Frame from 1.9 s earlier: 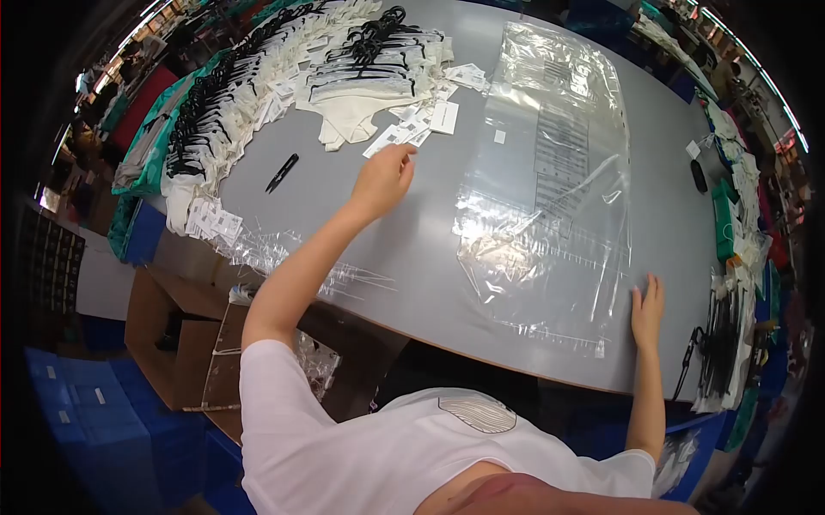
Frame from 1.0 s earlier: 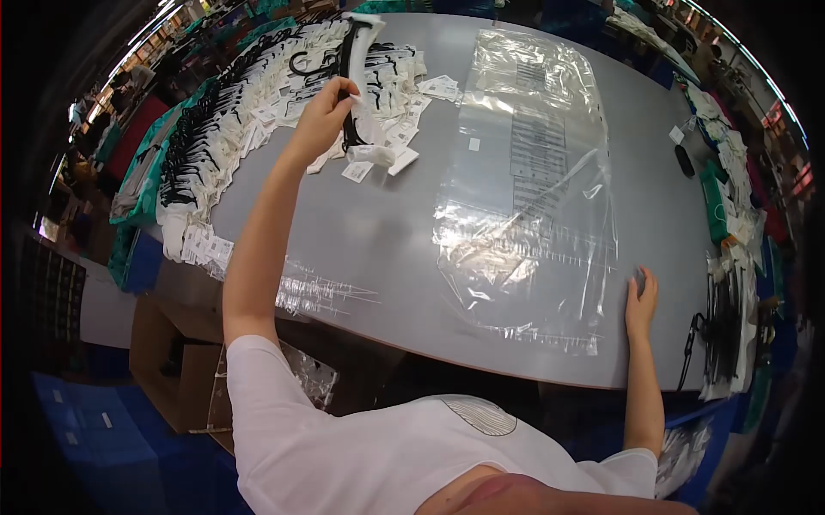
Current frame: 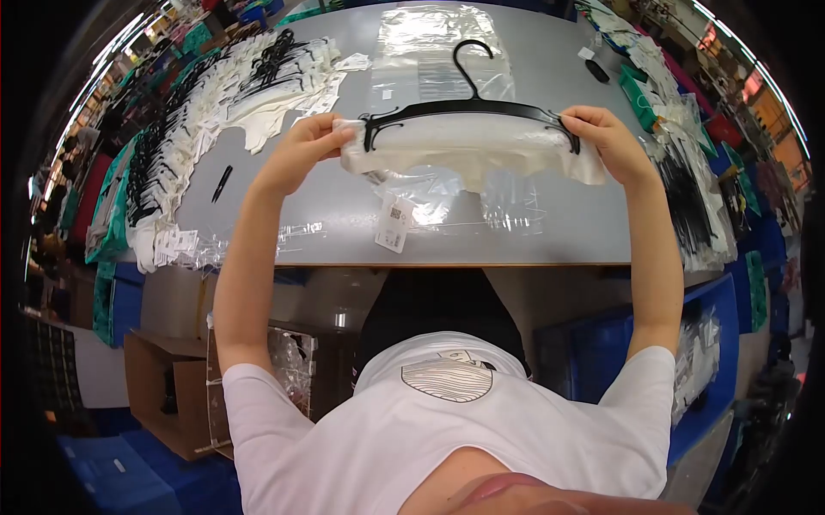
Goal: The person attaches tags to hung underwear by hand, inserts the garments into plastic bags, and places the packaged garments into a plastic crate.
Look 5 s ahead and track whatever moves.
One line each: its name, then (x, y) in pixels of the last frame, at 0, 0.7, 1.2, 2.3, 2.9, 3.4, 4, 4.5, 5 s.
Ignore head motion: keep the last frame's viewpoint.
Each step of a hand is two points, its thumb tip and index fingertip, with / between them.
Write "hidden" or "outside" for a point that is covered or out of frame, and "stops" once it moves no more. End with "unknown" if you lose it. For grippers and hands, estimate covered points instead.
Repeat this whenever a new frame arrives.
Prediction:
white thong on black hanger: (470, 144) (454, 201) (454, 197) (441, 191) (478, 214) (517, 235) (446, 239) (433, 242) (466, 209)
clear printed plastic bag: (454, 161) (454, 161) (454, 161) (454, 161) (448, 130) (446, 146) (451, 138) (438, 141) (445, 148)
left hand: (339, 125)/(345, 130) (355, 163)/(356, 167) (353, 164)/(353, 172) (328, 279)/(328, 252) (406, 145)/(404, 136) (431, 131)/(428, 109) (439, 124)/(452, 124) (424, 137)/(451, 132) (373, 298)/(378, 281)
right hand: (551, 116)/(543, 126) (524, 177)/(512, 167) (514, 156)/(505, 141) (451, 166)/(436, 157) (480, 193)/(462, 180) (522, 212)/(506, 199) (417, 218)/(405, 211) (401, 228)/(393, 222) (443, 181)/(439, 171)

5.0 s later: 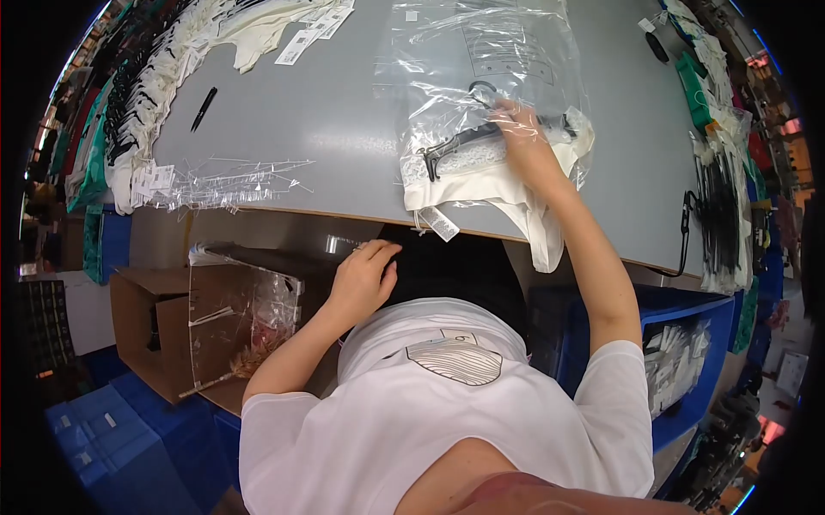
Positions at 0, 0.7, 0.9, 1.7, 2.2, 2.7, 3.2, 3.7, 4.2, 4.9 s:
white thong on black hanger: (500, 167) (495, 169) (496, 165) (504, 131) (480, 81) (477, 84) (471, 41) (463, 23) (457, 21) (481, 45)
clear printed plastic bag: (496, 90) (496, 90) (496, 90) (499, 81) (472, 76) (470, 93) (463, 79) (471, 85) (467, 92) (473, 125)
left hand: (373, 258)/(382, 239) (442, 218)/(451, 215) (460, 214)/(469, 212) (397, 159)/(410, 128) (397, 174)/(409, 133) (401, 190)/(410, 154) (404, 189)/(417, 155) (390, 189)/(404, 154) (380, 191)/(396, 157) (404, 116)/(382, 84)
right hand: (480, 129)/(475, 115) (479, 118)/(471, 112) (480, 123)/(472, 115) (490, 100)/(488, 82) (483, 66)/(492, 51) (430, 66)/(430, 53) (423, 27)/(431, 16) (387, 46)/(393, 24) (370, 52)/(377, 32) (568, 205)/(559, 177)

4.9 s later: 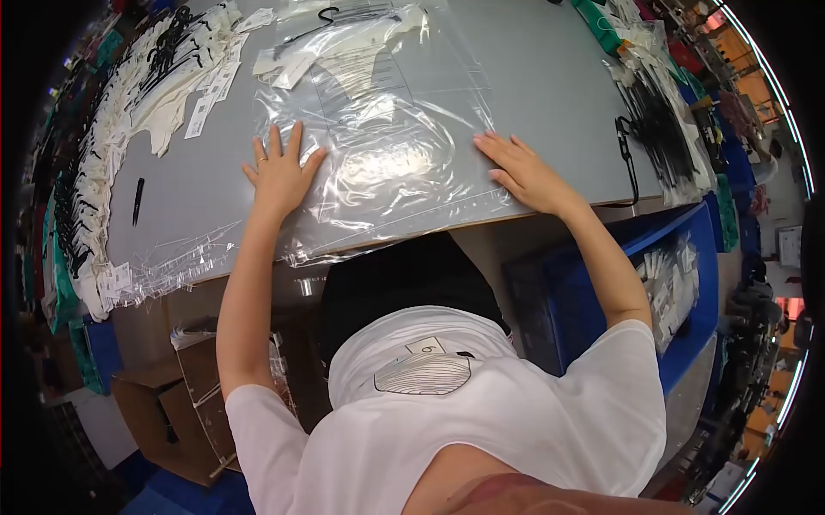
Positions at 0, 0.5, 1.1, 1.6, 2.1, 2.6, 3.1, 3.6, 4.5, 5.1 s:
clear printed plastic bag: (374, 126) (373, 123) (373, 123) (373, 123) (408, 147) (415, 162) (413, 136) (408, 128) (407, 128) (415, 135)
left hand: (300, 142)/(274, 120) (497, 194)/(493, 182) (324, 246)/(320, 246) (100, 227)/(96, 214) (382, 175)/(376, 130) (325, 291)/(324, 270) (268, 124)/(266, 127) (274, 79)/(275, 82) (349, 122)/(329, 97) (290, 95)/(283, 85)
right hand: (483, 168)/(465, 144) (513, 164)/(488, 150) (500, 174)/(483, 157) (501, 172)/(489, 157) (533, 214)/(523, 200) (552, 224)/(540, 213) (535, 81)/(535, 88) (498, 60)/(499, 71) (458, 94)/(467, 67) (405, 33)/(400, 26)

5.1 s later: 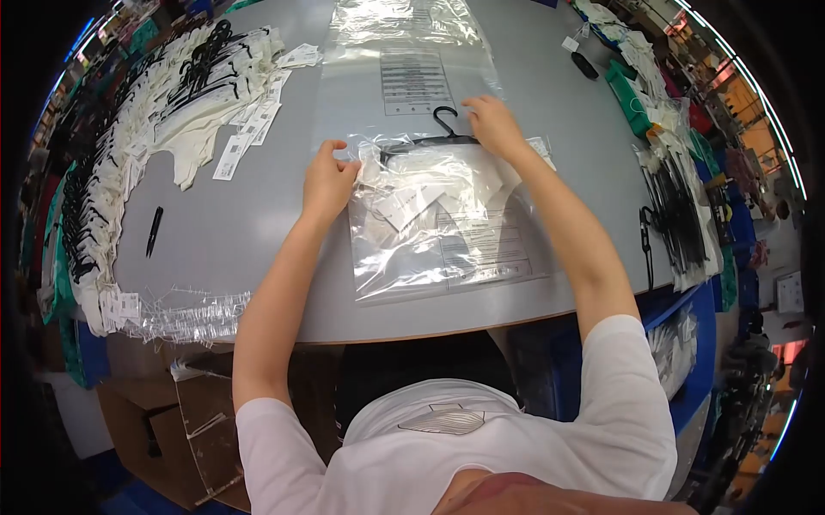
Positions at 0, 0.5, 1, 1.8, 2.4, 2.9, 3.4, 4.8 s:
white thong on black hanger: (454, 170) (471, 188) (729, 177) hidden hidden hidden hidden hidden
clear printed plastic bag: (451, 216) (457, 224) (707, 194) hidden hidden hidden hidden hidden
white thong on black hanger: (193, 130) (193, 130) (193, 130) (193, 130) (193, 130) (190, 120) (225, 116) (461, 225)
white thong on black hanger: hidden hidden hidden hidden hidden hidden (262, 151) (250, 169)
left hand: (339, 166)/(330, 151) (404, 294)/(410, 247) (389, 494)/(375, 509) outside (197, 163)/(198, 152) (214, 86)/(207, 93) (190, 129)/(195, 126) (347, 189)/(339, 195)
right hand: (458, 113)/(453, 103) (482, 95)/(472, 96) (768, 157)/(763, 152) (537, 176)/(538, 147) (394, 218)/(388, 184) (401, 217)/(395, 189) (401, 209)/(396, 187) (442, 189)/(434, 176)

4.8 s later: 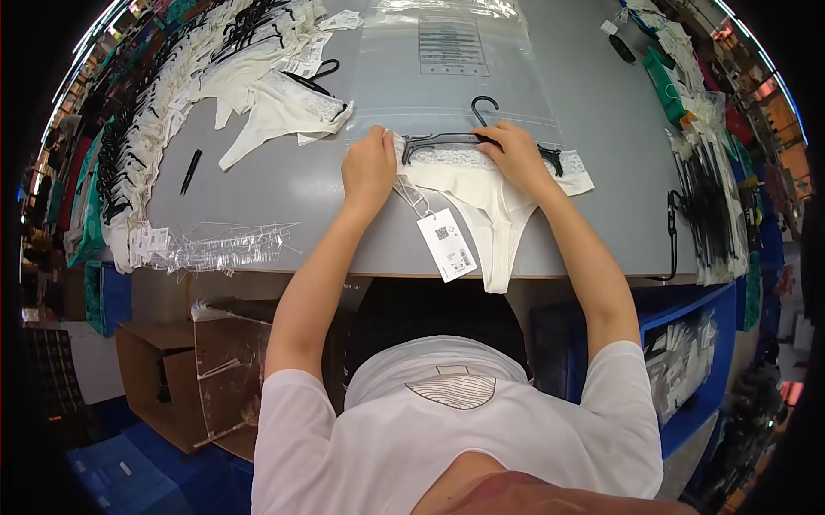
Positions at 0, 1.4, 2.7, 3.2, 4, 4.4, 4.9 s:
white thong on black hanger: (487, 180) (482, 195) (476, 143) (482, 143) (464, 89) (443, 41) (454, 56)
clear printed plastic bag: (451, 58) (453, 59) (465, 94) (467, 82) (453, 68) (431, 75) (448, 100)
left hand: (378, 133)/(370, 140) (402, 105)/(405, 99) (380, 221)/(383, 188) (407, 225)/(419, 209) (371, 172)/(377, 137) (373, 173)/(381, 141) (347, 189)/(356, 154)
right hand: (470, 142)/(463, 130) (470, 158)/(457, 140) (491, 137)/(492, 116) (467, 130)/(461, 109) (433, 78)/(441, 64) (404, 37)/(421, 22) (511, 184)/(521, 151)

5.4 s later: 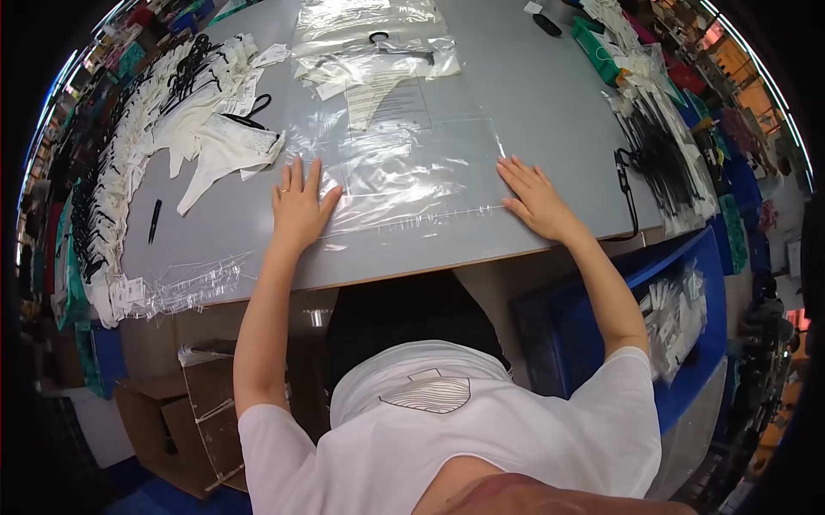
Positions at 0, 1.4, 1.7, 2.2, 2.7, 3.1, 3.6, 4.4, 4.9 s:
white thong on black hanger: (374, 71) (374, 71) (374, 71) (404, 99) (414, 94) stops
clear printed plastic bag: (389, 135) (386, 145) (418, 166) (425, 166) (424, 156) (424, 165) (428, 160) (424, 153) (422, 141)
left hand: (321, 178)/(303, 156) (118, 289)/(116, 286) (232, 139)/(239, 121) (385, 50)/(378, 49) (385, 97)/(382, 73) (334, 295)/(338, 262) (295, 227)/(290, 226) (308, 108)/(304, 115) (308, 111)/(297, 99)
right hand: (494, 190)/(487, 165) (508, 200)/(498, 188) (541, 236)/(530, 224) (539, 243)/(532, 234) (541, 247)/(532, 234) (543, 243)/(535, 230) (579, 193)/(578, 195) (508, 95)/(509, 105) (497, 100)/(501, 91)

